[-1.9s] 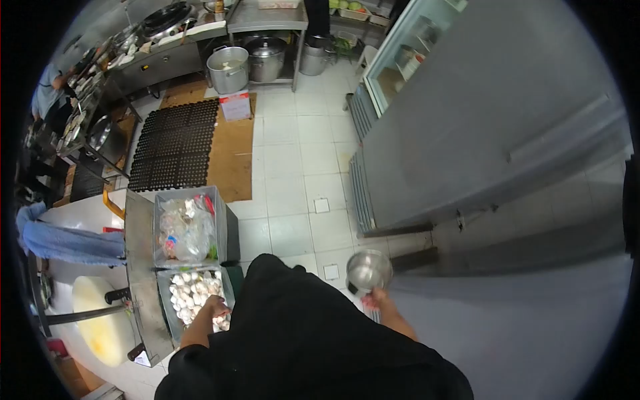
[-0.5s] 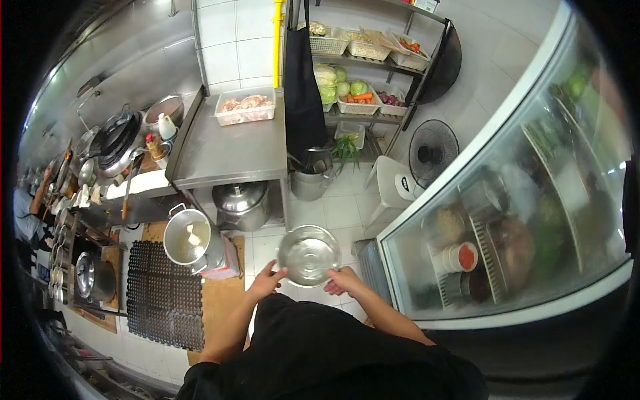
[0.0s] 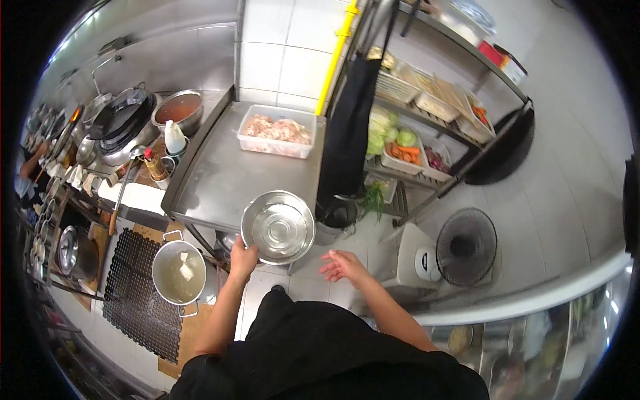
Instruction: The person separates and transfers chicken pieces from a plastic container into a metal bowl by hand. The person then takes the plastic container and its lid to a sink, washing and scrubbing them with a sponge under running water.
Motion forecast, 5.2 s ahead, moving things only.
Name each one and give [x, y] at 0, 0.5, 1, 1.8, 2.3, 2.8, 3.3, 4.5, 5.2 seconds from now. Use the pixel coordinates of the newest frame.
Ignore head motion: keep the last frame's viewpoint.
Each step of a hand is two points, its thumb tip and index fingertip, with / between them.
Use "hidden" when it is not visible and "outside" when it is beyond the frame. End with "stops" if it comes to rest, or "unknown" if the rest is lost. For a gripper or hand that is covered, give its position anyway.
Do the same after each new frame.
round metal bowl: [278, 227] [272, 197] [278, 193] stops
clear rectangular plastic container: [277, 132] [277, 130] [280, 142] [290, 135] stops
plastic bag of chicken: hidden hidden [286, 137] [283, 136] [264, 178] [265, 193] [267, 196] [260, 191] [266, 190]
left hand: [255, 248]/[253, 236] [261, 219]/[250, 215] [256, 226]/[241, 235] [283, 123]/[293, 125] [273, 163]/[247, 170] [255, 188]/[243, 194] [260, 200]/[248, 198] [261, 179]/[259, 181] [273, 170]/[270, 165]
right hand: [331, 251]/[322, 259] [292, 153]/[293, 147] [289, 165]/[285, 159] [309, 112]/[301, 111] [258, 158]/[258, 154] [261, 174]/[259, 169] [268, 175]/[252, 173] [283, 168]/[275, 168] [267, 168]/[261, 172]

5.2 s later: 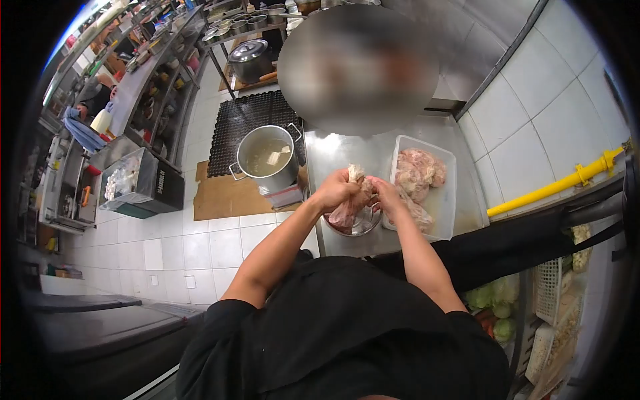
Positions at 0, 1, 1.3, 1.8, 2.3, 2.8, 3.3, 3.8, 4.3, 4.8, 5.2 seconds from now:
plastic bag of chicken: [352, 197] [355, 184] [395, 168] [409, 190] [414, 194] hidden hidden hidden hidden hidden hidden
plastic bag of chicken: [414, 214] [414, 214] [414, 214] [414, 214] [414, 214] [412, 208] [380, 187] [357, 186] [360, 187] [362, 191] [357, 198]
left hand: [358, 190]/[361, 184] [350, 168]/[353, 166] [396, 179]/[399, 155] [357, 201]/[355, 187] [357, 212]/[357, 205] [360, 215]/[362, 210] [371, 166]/[387, 184] [359, 187]/[357, 168] [356, 198]/[351, 186] [351, 203]/[344, 192] [331, 198]/[328, 197]
right hand: [371, 185]/[365, 181] [380, 182]/[379, 175] [393, 175]/[397, 165] [394, 202]/[405, 196] [418, 206]/[421, 205] [405, 205]/[413, 195] [401, 191]/[399, 183] [355, 177]/[367, 173] [364, 186]/[369, 185] [361, 200]/[378, 181] [373, 193]/[382, 171]

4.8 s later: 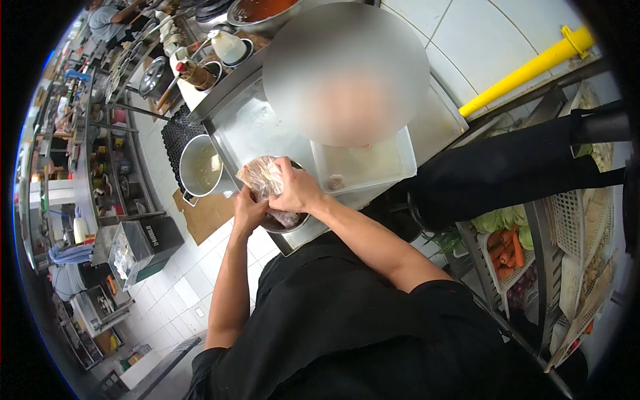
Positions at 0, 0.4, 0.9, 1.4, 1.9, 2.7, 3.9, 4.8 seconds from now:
plastic bag of chicken: [267, 183] [263, 196] [245, 201] [248, 207] [259, 204] [210, 238] [227, 213] [211, 251]
left hand: [268, 197]/[259, 186] [251, 200]/[250, 198] [239, 208]/[247, 199] [247, 196]/[232, 177] [270, 206]/[268, 202] [228, 187]/[231, 181] [235, 180]/[242, 175] [265, 208]/[259, 180]
right hand: [271, 194]/[281, 160] [280, 179]/[278, 147] [276, 157]/[275, 157] [279, 188]/[285, 175] [280, 190]/[284, 184] [223, 182]/[228, 183] [355, 166]/[353, 164] [267, 172]/[259, 161]

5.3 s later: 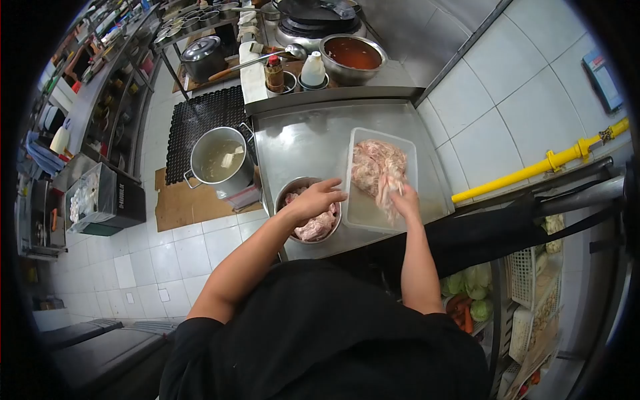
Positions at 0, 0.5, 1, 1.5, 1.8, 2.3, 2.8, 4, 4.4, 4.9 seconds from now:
plastic bag of chicken: [391, 190] [392, 208] stops
plastic bag of chicken: [367, 172] [367, 167] [369, 167] [310, 193] [311, 189] [309, 191] [307, 195] [311, 206] [310, 201] [304, 202]
left hand: [343, 191]/[341, 184] [307, 207]/[306, 200] [326, 201]/[318, 187] [319, 187]/[292, 177] [313, 184]/[295, 180] [300, 191]/[295, 182] [289, 189]/[286, 176] [312, 200]/[307, 179] [315, 197]/[306, 197] [298, 195]/[298, 197]
right hand: [390, 192]/[391, 182] [356, 175]/[363, 155] [379, 160]/[375, 148] [308, 183]/[315, 175] [310, 186]/[317, 180] [317, 190]/[329, 183] [335, 189]/[345, 170] [308, 191]/[311, 180] [303, 180]/[310, 170] [306, 197]/[315, 167]

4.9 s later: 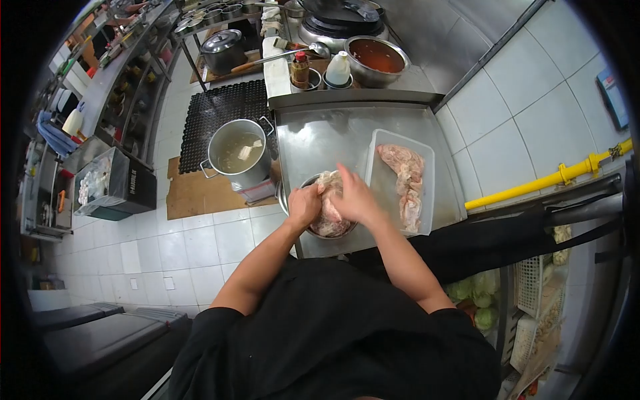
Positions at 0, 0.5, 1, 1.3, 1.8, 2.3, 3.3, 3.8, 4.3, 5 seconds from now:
plastic bag of chicken: [329, 197] [331, 195] [337, 191] [340, 179] [367, 180] [426, 190] [406, 186] stops
plastic bag of chicken: [402, 162] [402, 162] [402, 162] [402, 162] [402, 162] [402, 162] [396, 154] [387, 147] [337, 187] [330, 193]
left hand: [320, 190]/[320, 193] [317, 192]/[313, 193] [342, 180]/[345, 182] [338, 168]/[342, 171] [349, 174]/[357, 163] [347, 221]/[349, 197] [359, 215]/[353, 196] [370, 164]/[366, 134] [343, 192]/[337, 178] [327, 183]/[316, 178]
right hand: [331, 193]/[341, 163] [332, 213]/[329, 197] [343, 204]/[345, 201] [349, 193]/[348, 189] [347, 186]/[347, 173] [419, 191]/[419, 188] [402, 159]/[403, 150] [396, 124]/[392, 115] [332, 166]/[344, 172] [324, 178]/[345, 182]

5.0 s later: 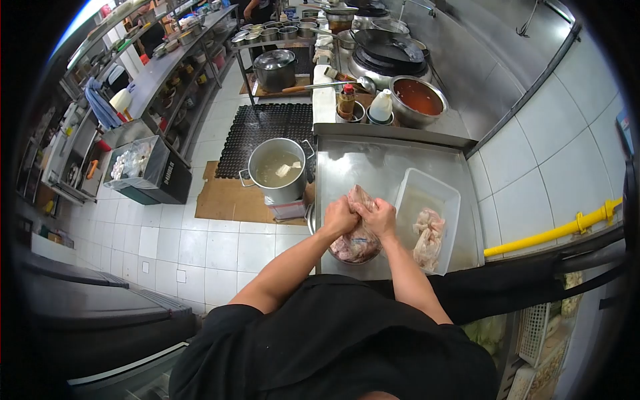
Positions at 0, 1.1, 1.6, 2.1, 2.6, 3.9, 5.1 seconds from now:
plastic bag of chicken: [358, 220] [353, 227] [358, 221] [348, 225] [347, 227] [352, 213] [353, 192]
left hand: [357, 211]/[347, 205] [335, 222]/[337, 222] [336, 231]/[349, 220] [345, 230]/[345, 209] [342, 244]/[341, 210] [350, 228]/[352, 209] [346, 177]/[356, 182]
right hand: [354, 204]/[373, 212] [385, 212]/[390, 200] [389, 197]/[386, 196] [357, 250]/[363, 224] [346, 218]/[347, 218] [360, 224]/[361, 213] [364, 207]/[357, 202]

